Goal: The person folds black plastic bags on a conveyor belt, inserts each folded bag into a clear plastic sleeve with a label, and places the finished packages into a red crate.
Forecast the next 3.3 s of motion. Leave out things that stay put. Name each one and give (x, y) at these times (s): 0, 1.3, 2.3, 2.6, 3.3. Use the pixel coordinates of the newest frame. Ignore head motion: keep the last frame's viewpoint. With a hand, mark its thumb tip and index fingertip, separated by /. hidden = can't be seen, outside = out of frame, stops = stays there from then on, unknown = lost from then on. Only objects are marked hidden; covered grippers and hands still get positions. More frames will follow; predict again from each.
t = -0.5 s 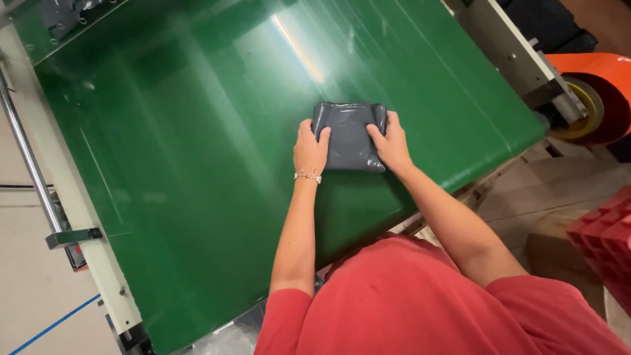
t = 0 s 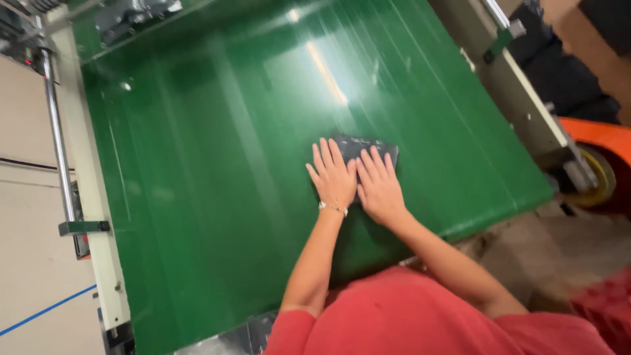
folded black plastic bag: (361, 163) (309, 231) (312, 223) (307, 244) (327, 250)
clear plastic sleeve: hidden outside outside outside (210, 245)
left hand: (354, 162)/(332, 142) outside outside outside (267, 231)/(262, 234)
right hand: (357, 184)/(356, 160) (305, 223)/(315, 219) (304, 214)/(311, 212) (303, 232)/(306, 227) (335, 233)/(337, 235)

